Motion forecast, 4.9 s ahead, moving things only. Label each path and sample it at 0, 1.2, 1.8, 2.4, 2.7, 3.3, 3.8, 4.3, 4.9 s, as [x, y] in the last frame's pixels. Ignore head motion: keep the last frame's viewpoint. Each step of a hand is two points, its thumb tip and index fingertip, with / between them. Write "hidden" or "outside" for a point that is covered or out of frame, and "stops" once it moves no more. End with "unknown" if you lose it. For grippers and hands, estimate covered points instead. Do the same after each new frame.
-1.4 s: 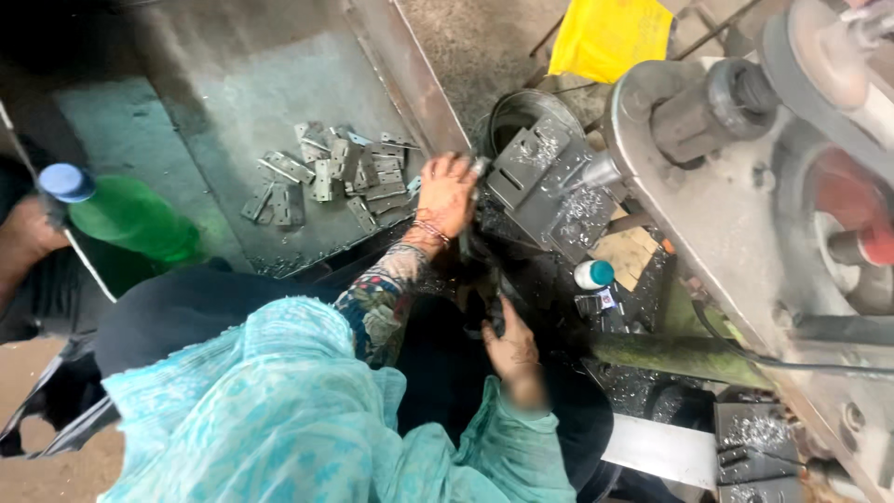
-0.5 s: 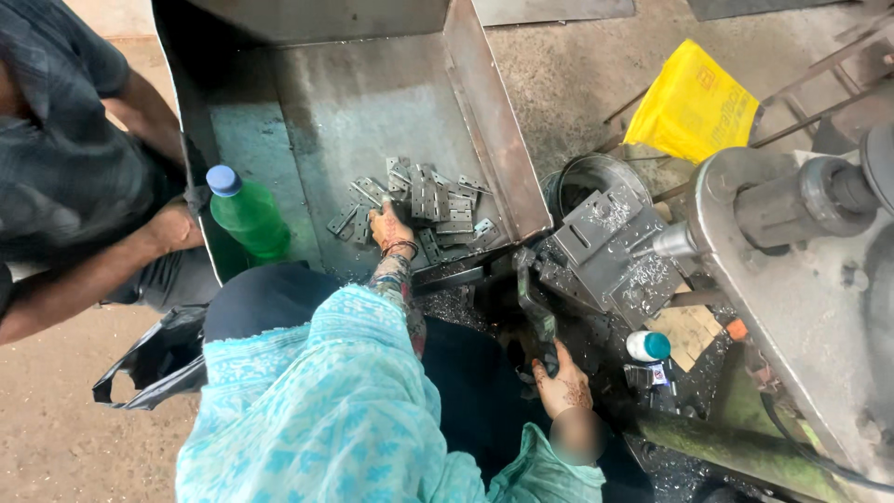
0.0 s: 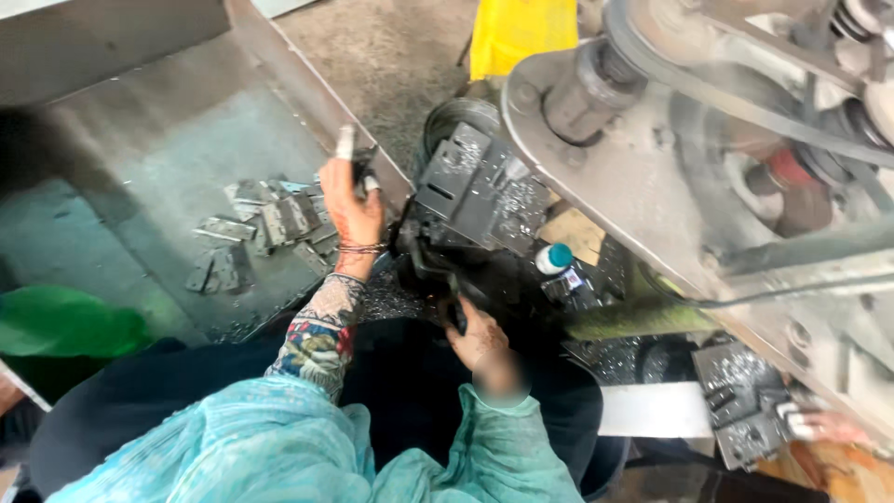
dark bent metal lever handle: [447, 279] [446, 309] [446, 299] [446, 298] [445, 301] [447, 287] [449, 287] [440, 268] [443, 309]
steel hinge: [362, 170] [468, 176] [473, 168] [474, 165] [476, 162] [439, 228] [484, 242] [451, 204] [472, 190]
left hand: [369, 186]/[351, 156] [470, 202]/[471, 188] [472, 190]/[476, 184] [475, 191]/[481, 178] [477, 189]/[482, 178] [439, 251]/[449, 233] [454, 234]/[461, 224] [450, 222]/[448, 202] [467, 207]/[470, 200]
right hand: [448, 324]/[460, 293] [430, 342]/[460, 300] [435, 336]/[459, 297] [435, 337]/[457, 296] [435, 345]/[459, 306] [438, 329]/[456, 292] [497, 260]/[503, 250] [443, 283]/[454, 255] [432, 354]/[458, 312]

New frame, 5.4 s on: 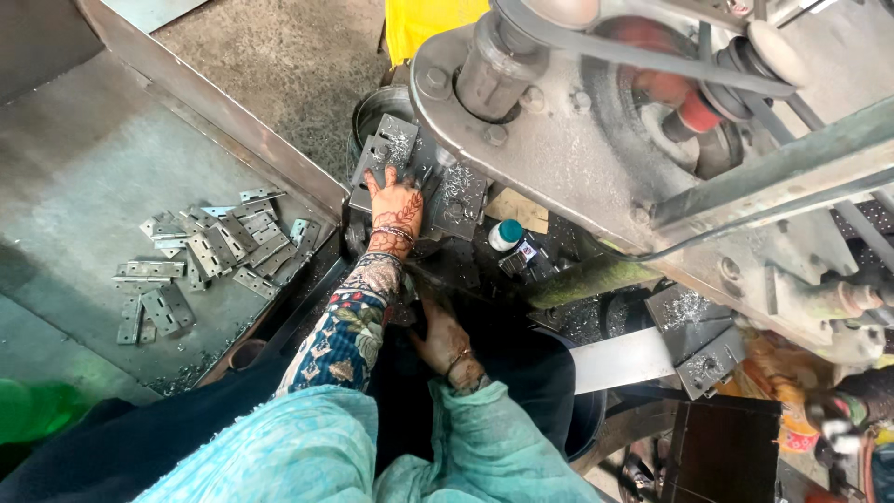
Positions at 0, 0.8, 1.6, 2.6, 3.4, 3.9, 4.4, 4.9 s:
steel hinge: [168, 309] [168, 309] [168, 309] hidden [176, 255] [434, 203] [415, 184] [409, 179]
left hand: [413, 198]/[415, 189] [413, 193]/[416, 182] [410, 195]/[414, 177] [250, 261]/[225, 235] [183, 261]/[124, 251] [437, 253]/[438, 212] [410, 202]/[414, 193] [408, 195]/[413, 186]
right hand: [411, 332]/[422, 289] [400, 349]/[417, 309] [403, 346]/[418, 301] [426, 330]/[434, 297] [414, 333]/[422, 295] [412, 327]/[421, 290] [408, 325]/[424, 288] [406, 344]/[426, 299]

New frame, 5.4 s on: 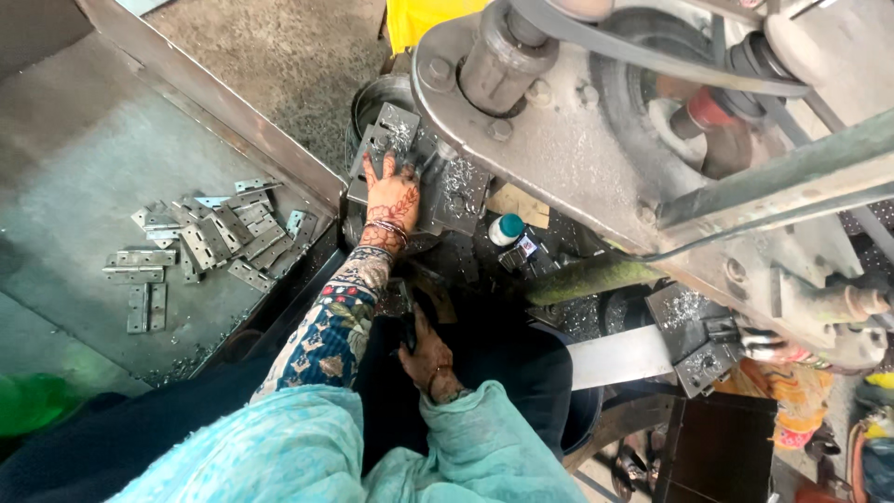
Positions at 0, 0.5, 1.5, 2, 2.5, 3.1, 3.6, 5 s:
dark bent metal lever handle: [405, 300] [398, 309] [396, 291] [400, 290] [413, 283] [410, 296] [407, 303] [389, 285]
steel hinge: [408, 168] [409, 167] [389, 231] [428, 211] [415, 182] [409, 176] [411, 179] hidden
left hand: [411, 191]/[415, 180] [415, 187]/[420, 166] [387, 256]/[395, 233] [386, 223]/[388, 190] [422, 205]/[414, 192] [409, 193]/[412, 184] [413, 196]/[420, 181] [177, 303]/[146, 297]
right hand: [398, 350]/[417, 304] [392, 353]/[410, 309] [408, 318]/[417, 290] [443, 234]/[450, 220] [411, 324]/[424, 285] [409, 334]/[425, 289] [404, 347]/[422, 300] [402, 332]/[412, 299]

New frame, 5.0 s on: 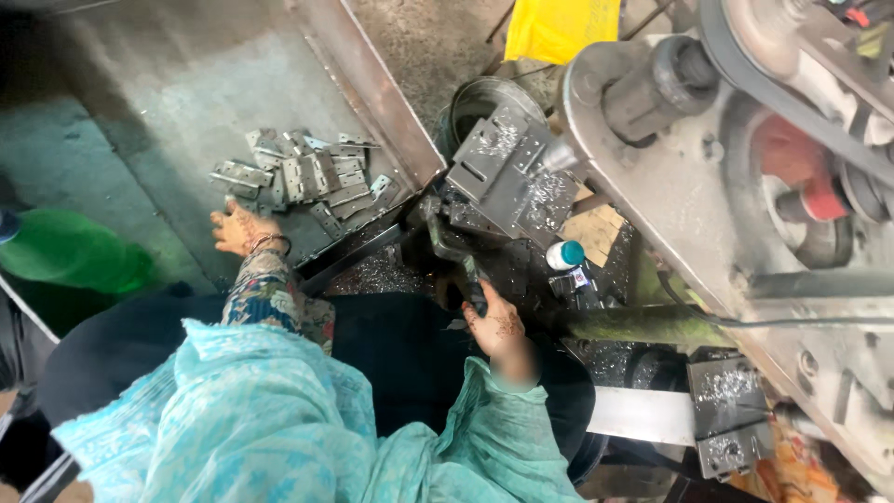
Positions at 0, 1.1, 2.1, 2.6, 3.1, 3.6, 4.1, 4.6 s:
dark bent metal lever handle: [464, 260] [477, 257] [472, 269] [474, 264] [483, 261] [483, 267] [476, 280] [475, 280]
steel hinge: hidden hidden hidden [336, 165] [519, 186] [524, 174] [529, 159] [531, 158]
left hand: [259, 219]/[236, 206] [261, 258]/[220, 228] unknown

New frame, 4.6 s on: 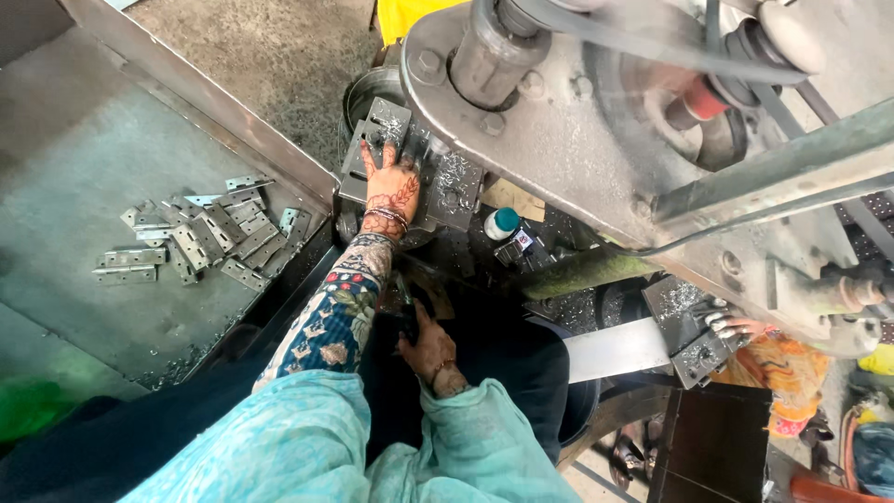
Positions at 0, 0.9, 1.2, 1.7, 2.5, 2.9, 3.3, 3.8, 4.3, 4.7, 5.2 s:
dark bent metal lever handle: [404, 293] [412, 284] [403, 300] [402, 281] [396, 286] [402, 259] [408, 283] [405, 279] [409, 288] [403, 299] [397, 268]
steel hinge: [408, 159] [405, 160] [411, 151] [398, 194] [424, 216] [389, 195] [406, 172] [404, 160] [407, 169] [408, 154] hidden
left hand: [409, 174]/[412, 163] [409, 180]/[417, 159] [415, 175]/[416, 161] [398, 217]/[403, 198] [390, 225]/[394, 204] [392, 220]/[395, 195] [400, 196]/[402, 183] [402, 182]/[409, 166] [408, 186]/[415, 165] [415, 174]/[419, 156] [275, 258]/[243, 239]
right hand: [400, 335]/[417, 290] [409, 321]/[423, 281] [398, 339]/[415, 296] [398, 324]/[415, 274] [437, 233]/[443, 218] [404, 266]/[407, 236] [401, 331]/[420, 289] [407, 327]/[418, 289] [406, 325]/[420, 280] [399, 344]/[417, 298] [408, 316]/[418, 280]

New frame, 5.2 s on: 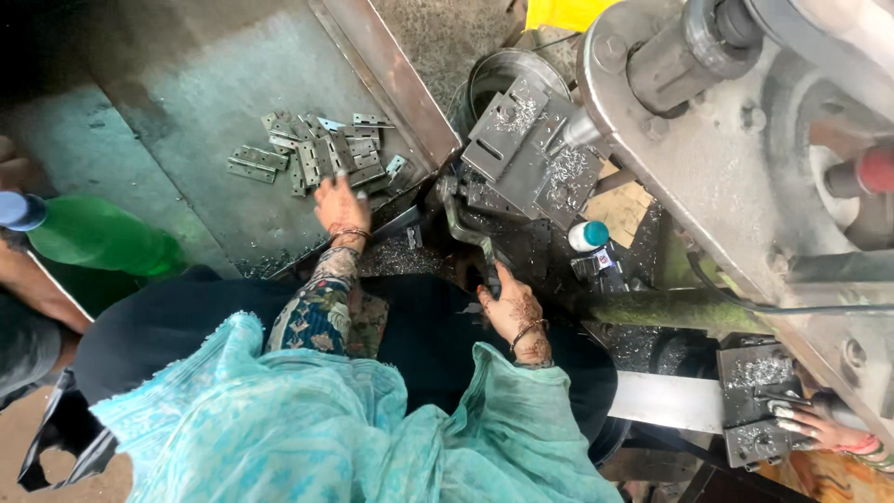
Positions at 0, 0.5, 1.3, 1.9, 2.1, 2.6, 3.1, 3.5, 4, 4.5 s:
dark bent metal lever handle: [481, 242] [481, 241] [488, 255] [489, 254] [487, 254] [485, 258] [485, 264] [477, 269] [479, 259] [489, 253]
steel hinge: hidden hidden [522, 176] [516, 168] [525, 153] [521, 155] [526, 145] [526, 150] [527, 140] [531, 136]
left hand: [368, 196]/[347, 168] [322, 200]/[312, 181] [499, 192]/[504, 157] [509, 192]/[505, 181] [515, 174]/[511, 167] [511, 169]/[519, 158] [512, 169]/[516, 162] [512, 168]/[517, 160] [516, 159]/[521, 151] [520, 158]/[527, 148]
right hand: [480, 288]/[497, 260] [478, 288]/[496, 258] [476, 292]/[492, 261] [477, 289]/[492, 258] [474, 291]/[495, 259] [473, 297]/[499, 263] [469, 306]/[496, 270] [465, 307]/[493, 272] [469, 292]/[491, 264] [477, 292]/[502, 258]

